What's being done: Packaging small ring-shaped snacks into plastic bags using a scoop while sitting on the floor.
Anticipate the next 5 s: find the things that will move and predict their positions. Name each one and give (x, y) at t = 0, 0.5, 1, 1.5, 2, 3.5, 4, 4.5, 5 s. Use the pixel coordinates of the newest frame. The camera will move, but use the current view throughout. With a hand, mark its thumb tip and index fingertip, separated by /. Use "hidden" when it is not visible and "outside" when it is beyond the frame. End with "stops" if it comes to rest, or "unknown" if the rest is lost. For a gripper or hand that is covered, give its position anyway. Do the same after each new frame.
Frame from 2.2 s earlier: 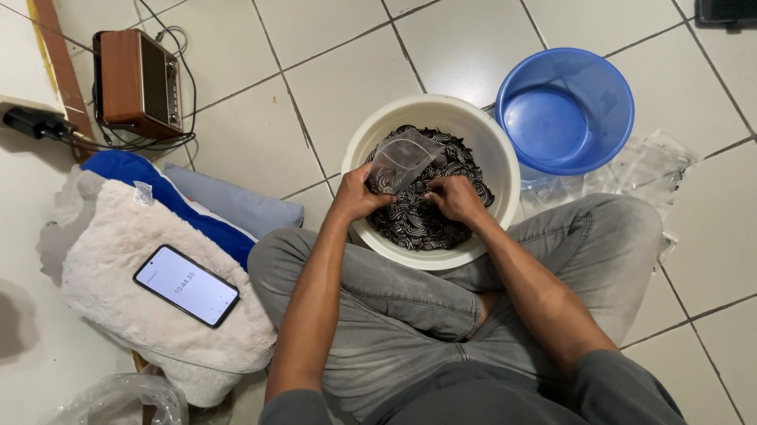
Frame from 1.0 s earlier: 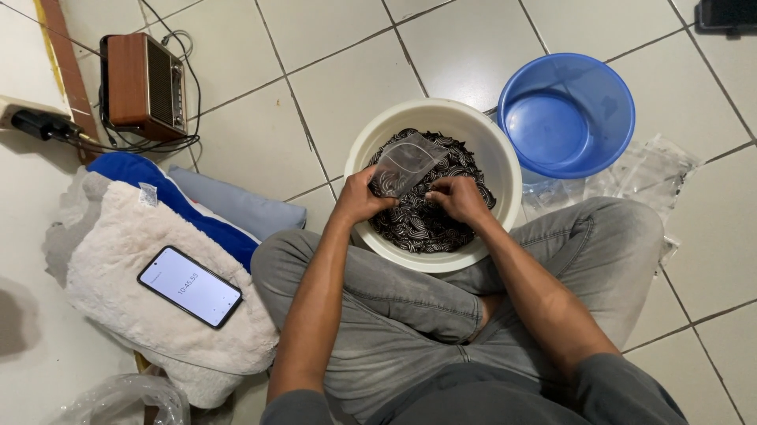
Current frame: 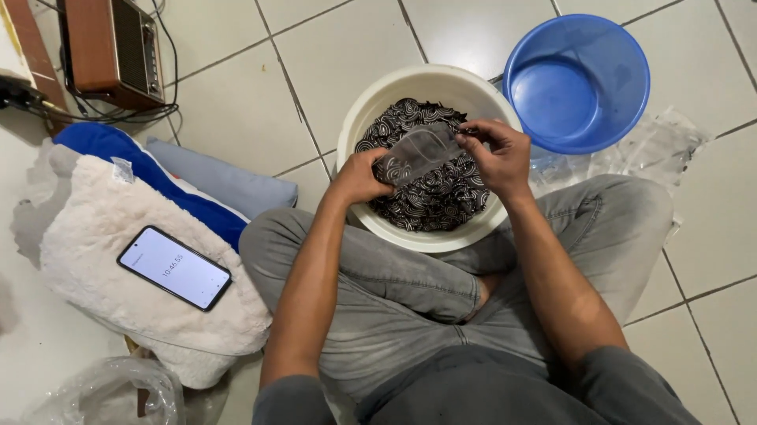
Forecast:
clear plastic snack bag: (414, 156) (413, 162) (395, 143) (387, 146) (393, 139) (402, 137) (413, 160) (413, 148) (365, 130)
left hand: (396, 197)/(397, 166) (395, 198)/(398, 168) (396, 190)/(392, 153) (397, 199)/(388, 158) (395, 181)/(378, 143) (394, 179)/(384, 154) (391, 186)/(386, 163) (394, 184)/(387, 159) (399, 180)/(383, 142)
right hand: (453, 136)/(460, 126) (445, 145)/(450, 130) (445, 152)/(446, 142) (427, 195)/(431, 183) (424, 183)/(422, 174) (449, 157)/(446, 145) (449, 154)/(446, 150) (467, 136)/(467, 123) (417, 204)/(418, 189)

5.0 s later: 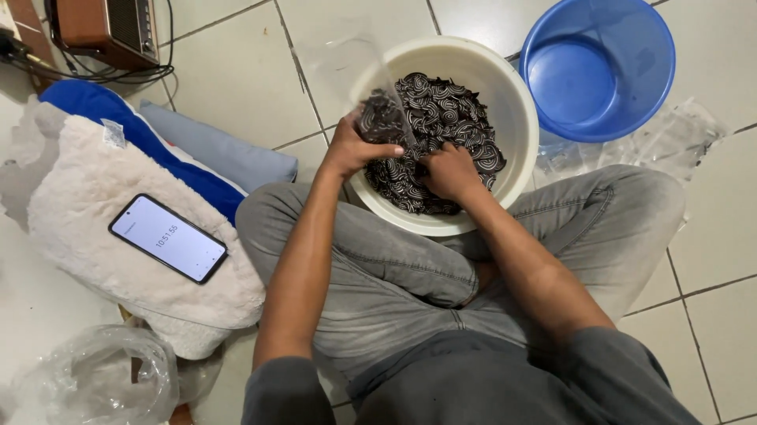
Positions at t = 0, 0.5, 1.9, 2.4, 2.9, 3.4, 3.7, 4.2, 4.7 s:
clear plastic snack bag: (373, 100) (393, 105) (475, 142) (482, 142) (484, 138) (489, 135) (490, 135) (452, 147) (386, 105)
black smartphone: (168, 237) (168, 237) (168, 237) (167, 233) (179, 267) (212, 277) (209, 278) (215, 287) (215, 287)
left hand: (405, 157)/(390, 115) (402, 150)/(383, 114) (282, 217)/(244, 207) (203, 229)/(96, 230) (217, 274)/(108, 262) (248, 297)/(159, 273) (248, 272)/(178, 260) (454, 204)/(458, 148) (419, 140)/(392, 107)
right hand: (421, 183)/(422, 167) (434, 155)/(434, 141) (446, 160)/(474, 98) (454, 151)/(485, 87) (454, 152)/(485, 88) (461, 145)/(491, 83) (459, 145)/(490, 81) (432, 177)/(450, 117) (432, 200)/(431, 174)

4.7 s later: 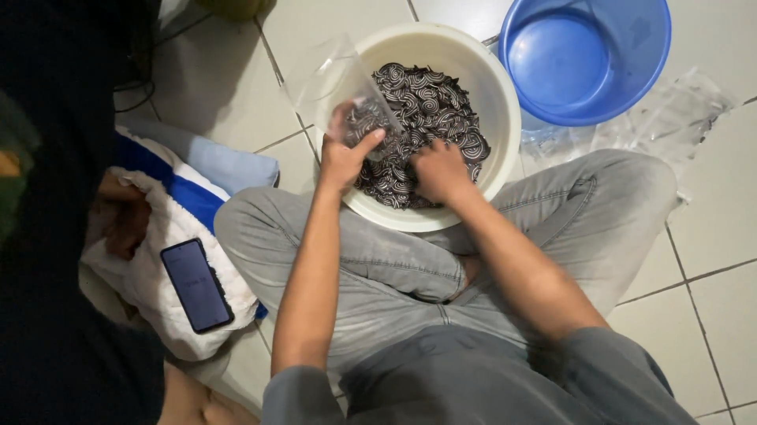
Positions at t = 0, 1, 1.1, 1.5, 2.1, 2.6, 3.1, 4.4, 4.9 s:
clear plastic snack bag: (354, 104) (346, 104) (345, 105) (359, 105) (392, 122) (363, 102) (360, 100) (374, 114) (353, 99)
left hand: (390, 139)/(361, 106) (385, 150)/(352, 114) (386, 152)/(352, 115) (393, 153)/(358, 113) (414, 163)/(390, 134) (385, 129)/(350, 102) (379, 119)/(356, 97) (400, 143)/(380, 114) (381, 118)/(363, 96)
right hand: (418, 194)/(416, 167) (420, 172)/(418, 153) (413, 183)/(407, 163) (410, 143)/(409, 129) (400, 164)/(423, 85) (545, 105)/(552, 57) (554, 141)/(553, 105) (421, 170)/(421, 170) (424, 162)/(425, 149)

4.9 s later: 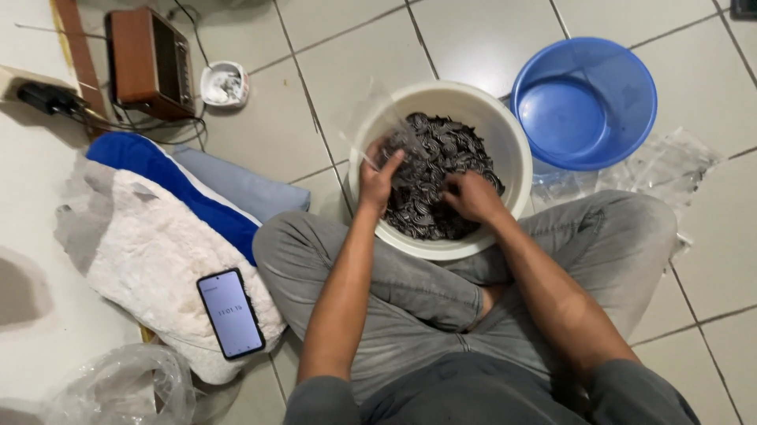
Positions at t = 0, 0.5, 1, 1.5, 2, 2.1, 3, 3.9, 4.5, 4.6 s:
clear plastic snack bag: (388, 136) (385, 133) (391, 136) (424, 148) (440, 160) (441, 157) (387, 140) (391, 136) (441, 160) (441, 160)
left hand: (412, 152)/(395, 134) (417, 171)/(383, 137) (416, 175)/(390, 147) (425, 188)/(410, 159) (427, 199)/(421, 166) (427, 197)/(421, 165) (421, 173)/(399, 145) (422, 169)/(401, 146) (431, 199)/(421, 168) (431, 199)/(421, 169)
right hand: (443, 196)/(444, 185) (435, 211)/(426, 200) (442, 209)/(444, 212) (466, 157)/(464, 146) (479, 147)/(484, 133) (487, 142)/(491, 127) (436, 221)/(435, 203) (442, 197)/(438, 190) (488, 138)/(493, 127) (485, 140)/(490, 129)

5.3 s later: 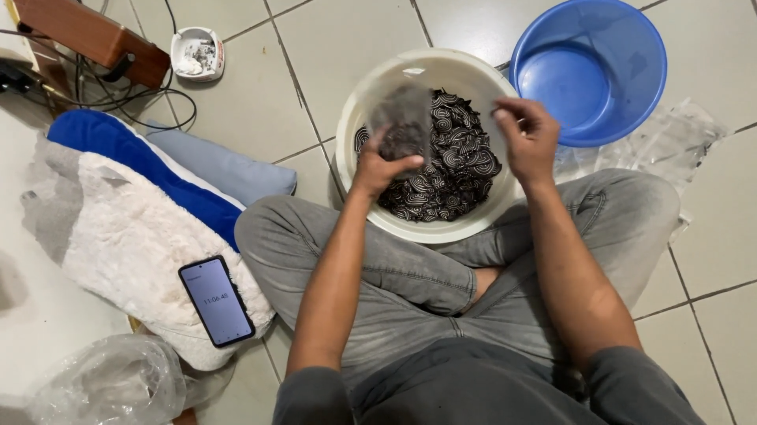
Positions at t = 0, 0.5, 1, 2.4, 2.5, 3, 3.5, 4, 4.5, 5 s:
clear plastic snack bag: (400, 124) (388, 114) (402, 117) (389, 118) (387, 116) (387, 112) (397, 111) (434, 140) (391, 119) (384, 113)
left hand: (426, 169)/(407, 131) (418, 159)/(397, 129) (417, 162)/(394, 132) (425, 162)/(407, 134) (422, 161)/(403, 131) (413, 156)/(387, 132) (414, 156)/(390, 131) (423, 179)/(413, 149) (420, 161)/(399, 128) (415, 151)/(395, 130)
right hand: (496, 111)/(495, 100) (440, 195)/(442, 198) (442, 160)/(438, 151) (428, 193)/(422, 178) (433, 193)/(427, 181) (432, 185)/(430, 184) (438, 167)/(435, 146) (470, 121)/(487, 92) (463, 147)/(459, 130) (436, 186)/(438, 186)

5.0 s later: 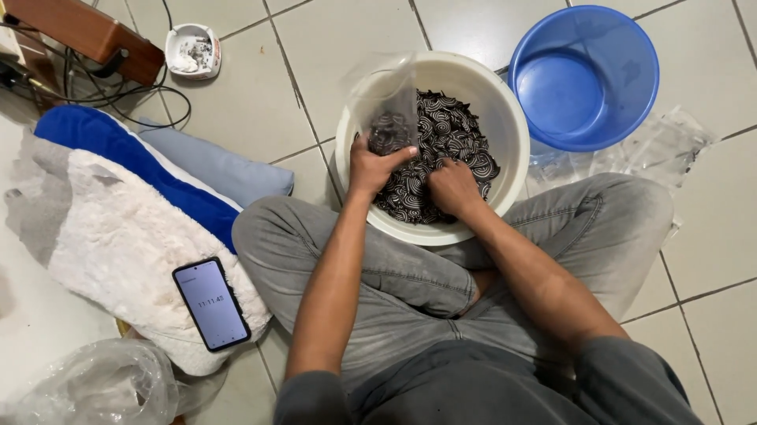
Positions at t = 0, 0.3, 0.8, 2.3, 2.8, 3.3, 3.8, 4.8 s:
clear plastic snack bag: (387, 112) (388, 111) (453, 146) (458, 160) (459, 160) (462, 158) (450, 157) (445, 167)
left hand: (417, 151)/(397, 129) (417, 144)/(394, 129) (454, 197)/(435, 166) (461, 209)/(444, 174) (446, 204)/(441, 190) (460, 193)/(443, 177) (458, 212)/(451, 180) (477, 196)/(456, 145)
right hand: (435, 187)/(437, 187) (434, 191)/(436, 180) (430, 169)/(456, 116) (480, 134)/(454, 166) (488, 138)/(456, 167) (507, 132)/(453, 151) (498, 128)/(449, 151) (436, 165)/(427, 145)

